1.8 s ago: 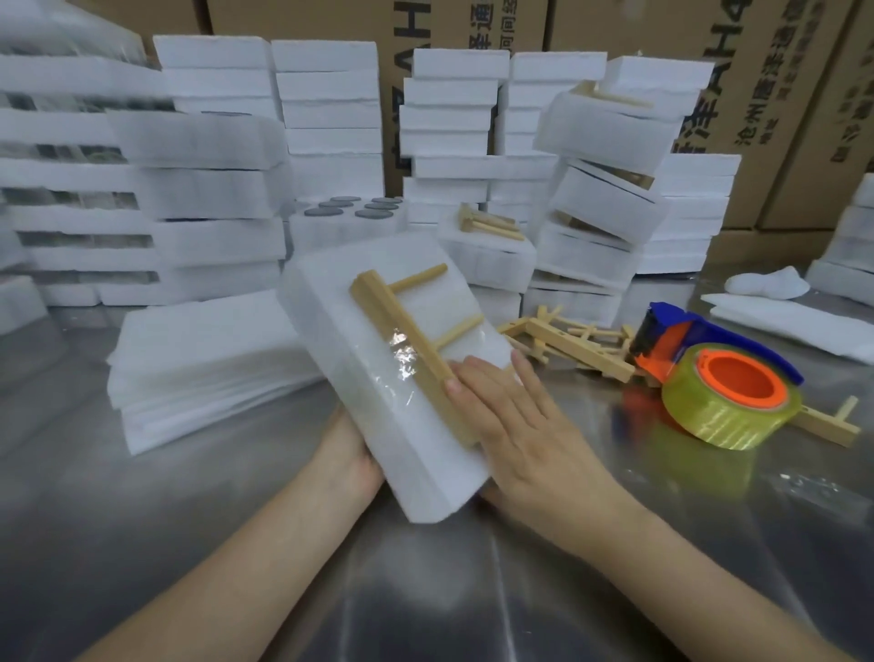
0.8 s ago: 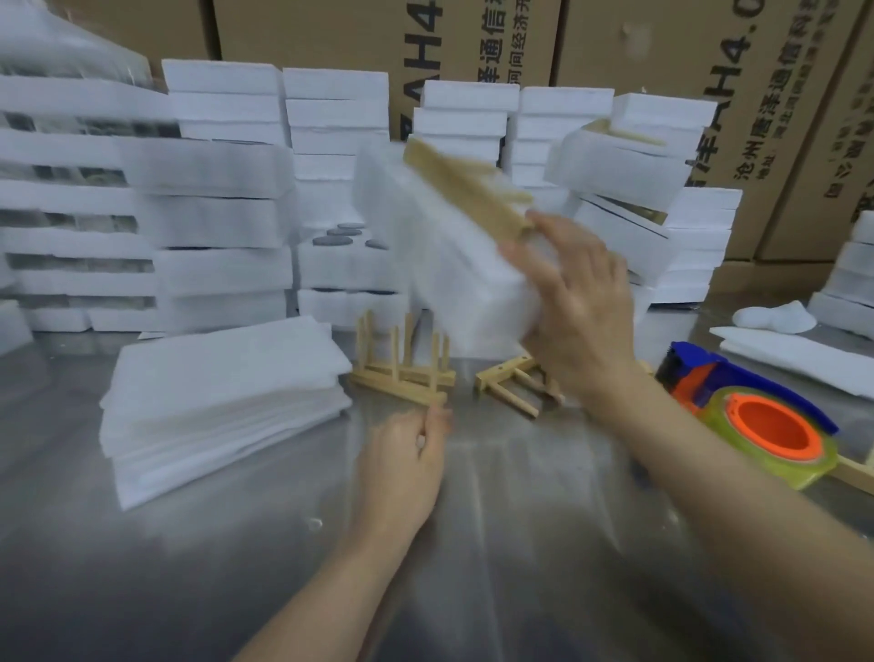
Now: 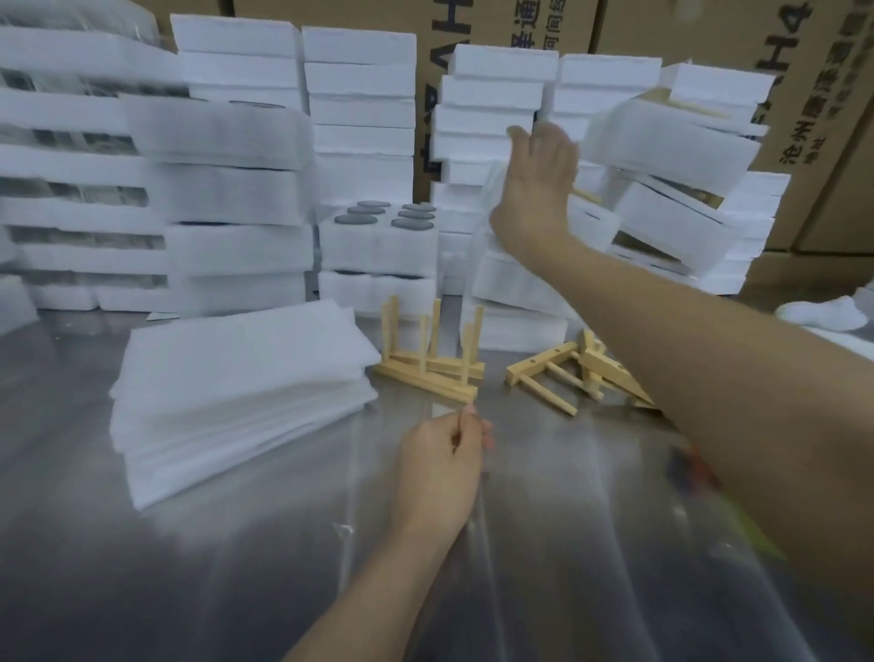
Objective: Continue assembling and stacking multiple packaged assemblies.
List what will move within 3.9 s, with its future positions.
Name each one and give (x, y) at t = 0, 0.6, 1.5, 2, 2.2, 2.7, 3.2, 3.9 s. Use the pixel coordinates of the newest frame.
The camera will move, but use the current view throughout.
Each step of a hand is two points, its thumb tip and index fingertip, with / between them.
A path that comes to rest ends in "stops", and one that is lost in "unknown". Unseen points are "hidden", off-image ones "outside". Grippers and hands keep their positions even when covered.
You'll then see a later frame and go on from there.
foam package with taped wooden rack: (571, 225) (554, 216) stops
foam tray with six cups: (380, 235) (380, 220) (550, 466) (560, 514) (578, 529) (579, 533) (577, 541) (592, 546)
white foam sheet: (239, 351) (239, 351) (277, 353) (600, 469) (579, 446) (578, 455) (580, 470) (604, 484)
left hand: (467, 405)/(497, 441) (469, 409)/(467, 458) (297, 368)/(272, 348) (487, 422)/(520, 408) (436, 452)/(507, 436) (506, 441)/(501, 391) (511, 447)/(460, 375) (513, 450)/(489, 391)
right hand: (522, 207)/(514, 138) (406, 238)/(400, 200) (606, 391)/(589, 385) (657, 371)/(588, 378) (605, 414)/(587, 380) (593, 419)/(580, 379) (598, 433)/(580, 388) (628, 399)/(637, 359)

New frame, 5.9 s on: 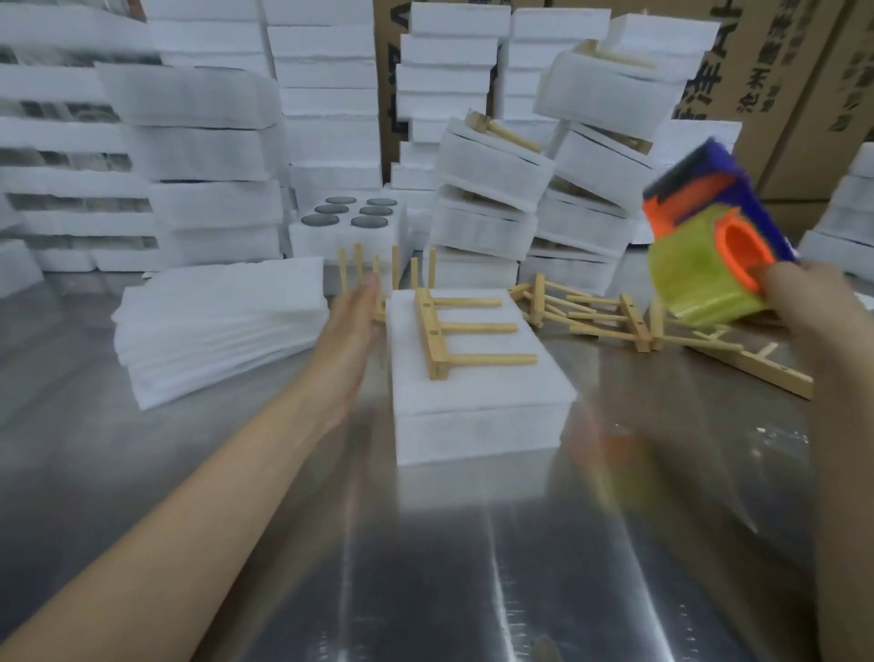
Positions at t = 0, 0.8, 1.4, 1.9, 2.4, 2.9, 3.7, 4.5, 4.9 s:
blue and orange tape dispenser: (713, 239) (538, 258) (550, 263) (630, 263) (645, 281) (645, 275) (632, 316) (635, 323) (645, 321)
left hand: (376, 271)/(390, 280) (408, 214)/(480, 245) (425, 248)/(479, 286) (261, 216)/(267, 236) (328, 270)/(327, 300) (314, 261)/(326, 286) (371, 364)/(366, 350) (513, 304)/(488, 282) (513, 304)/(490, 280)
right hand: (743, 278)/(732, 273) (579, 237)/(572, 233) (583, 239)/(602, 189) (653, 282)/(706, 206) (677, 274)/(702, 229) (651, 281)/(665, 250) (640, 330)/(647, 297) (666, 341)/(663, 290) (669, 335)/(674, 284)

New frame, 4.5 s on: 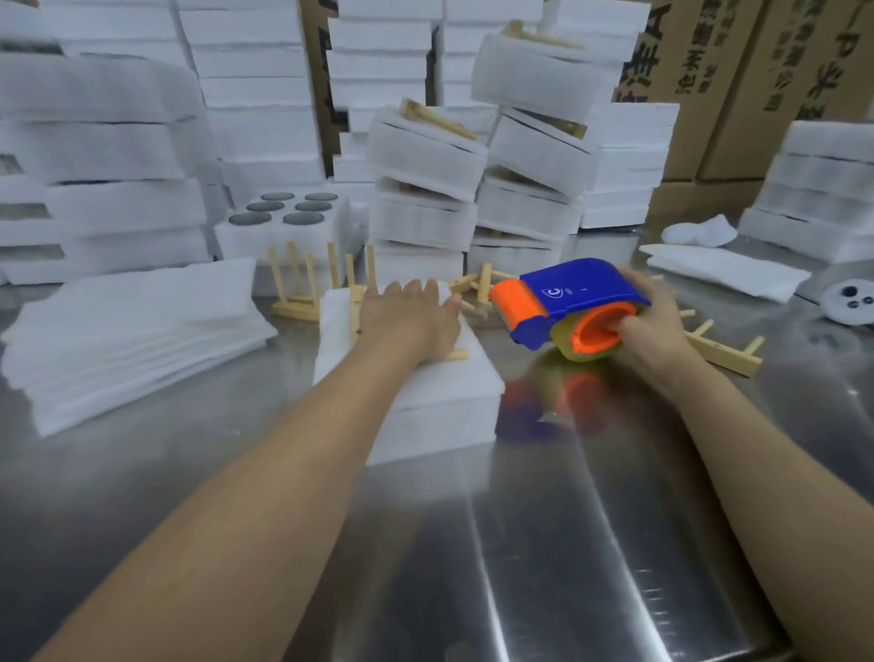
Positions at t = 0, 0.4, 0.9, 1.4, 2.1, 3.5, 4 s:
blue and orange tape dispenser: (574, 308) (583, 306) (570, 306) (529, 284) (505, 273) (547, 289) (530, 274)
left hand: (448, 296)/(426, 274) (448, 296)/(428, 273) (475, 308)/(462, 296) (473, 317)/(460, 305) (468, 313)/(455, 298) (476, 309)/(469, 304) (476, 305)/(472, 308)
right hand: (605, 325)/(599, 273) (608, 318)/(609, 267) (624, 307)/(612, 251) (573, 254)/(539, 223) (540, 227)/(480, 159) (581, 262)/(552, 219) (562, 223)/(514, 191)

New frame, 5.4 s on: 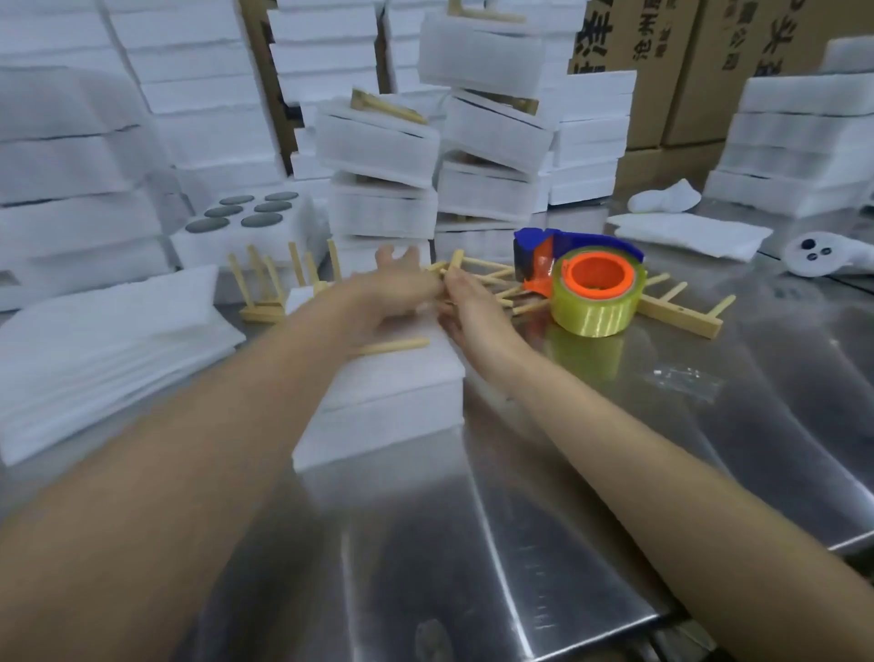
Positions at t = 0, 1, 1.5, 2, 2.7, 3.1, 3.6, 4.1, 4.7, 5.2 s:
foam tray with six cups: (382, 403) hidden hidden (300, 323) outside (342, 46) (364, 60) stops
white foam sheet: (396, 358) hidden hidden (285, 289) outside (335, 11) (369, 25) stops
wooden three-peg rack: (382, 347) hidden hidden (274, 270) outside (361, 5) stops
foam tray with six cups: (240, 228) (240, 228) (240, 228) (240, 228) (240, 228) (240, 228) (225, 226) (219, 197) (348, 350) (371, 349)
white foam sheet: (109, 321) (109, 321) (109, 321) (109, 321) (109, 321) (109, 321) (109, 321) (109, 321) (105, 328) (229, 248)

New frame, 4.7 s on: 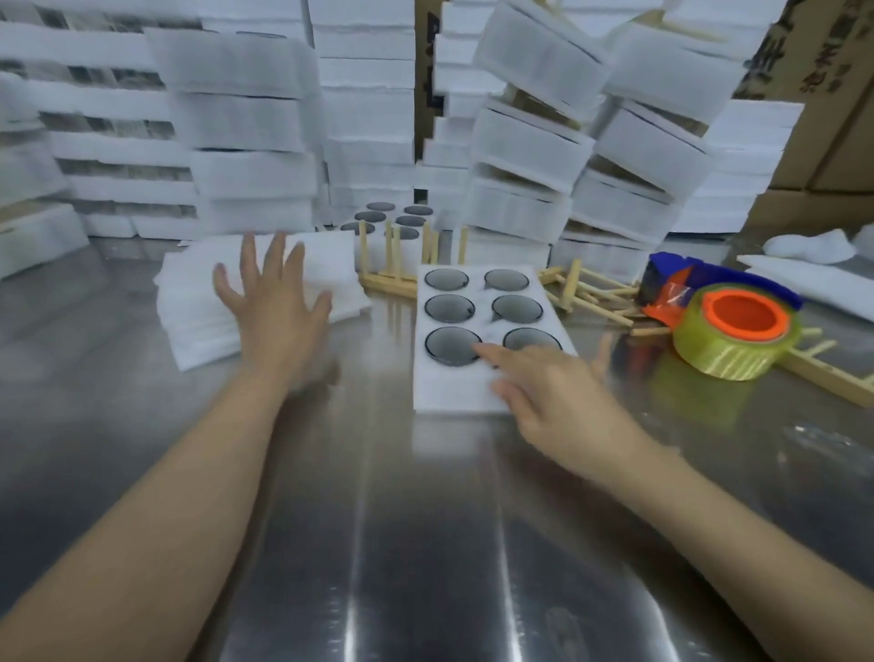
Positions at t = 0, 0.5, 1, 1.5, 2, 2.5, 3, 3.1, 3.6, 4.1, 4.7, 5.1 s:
blue and orange tape dispenser: (724, 317) (724, 317) (724, 317) (724, 317) (724, 317) (724, 317) (724, 317) (724, 317) (724, 317) (718, 316) (599, 239) (574, 260)
foam tray with six cups: (485, 334) (493, 337) (496, 373) (474, 373) (472, 373) (475, 375) (479, 384) (481, 384) (487, 378) (494, 380) stops
white foam sheet: (259, 270) (400, 218) (492, 308) (474, 316) (472, 317) (477, 321) (465, 350) (465, 350) (483, 339) (494, 328) stops
wooden three-peg rack: (587, 289) (587, 289) (587, 289) (587, 289) (587, 289) (575, 289) (455, 290) (459, 288) (466, 301) (479, 306) stops
left hand: (314, 294)/(296, 255) (378, 242)/(402, 223) (441, 303)/(447, 272) (435, 328)/(442, 289) (434, 318)/(431, 273) (447, 321)/(422, 280) (450, 311)/(422, 280) (424, 292)/(419, 282) (434, 311)/(441, 282) (424, 284)/(467, 293) (437, 208)/(509, 279) (477, 233)/(502, 257)
right hand: (493, 374)/(467, 353) (570, 281)/(538, 289) (542, 324)/(528, 279) (523, 338)/(525, 293) (521, 333)/(521, 298) (571, 313)/(564, 293) (485, 319)/(460, 308) (479, 324)/(456, 312) (524, 299)/(483, 287) (751, 324)/(761, 330) (601, 299)/(603, 257) (591, 315)/(590, 235)

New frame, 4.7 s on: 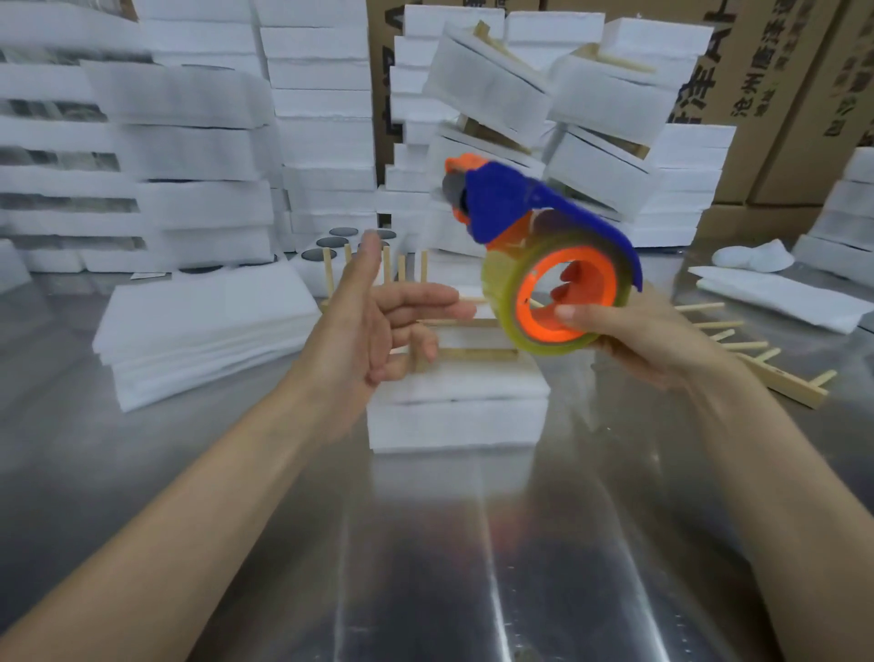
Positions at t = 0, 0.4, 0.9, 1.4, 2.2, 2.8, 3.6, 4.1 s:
blue and orange tape dispenser: (549, 259) (525, 282) (527, 282) (582, 283) (572, 307) (566, 323) (588, 313) (659, 322)
left hand: (379, 236)/(459, 303) (420, 260)/(446, 283) (407, 279)/(421, 300) (320, 258)/(322, 285) (337, 311)/(344, 321) (384, 373)/(378, 312) (435, 295)/(425, 299) (430, 301)/(420, 301)
right hand: (554, 318)/(554, 277) (542, 336)/(539, 256) (549, 324)/(553, 250) (605, 312)/(606, 262) (601, 337)/(601, 290) (585, 355)/(589, 311) (627, 342)/(624, 281) (712, 342)/(698, 291)

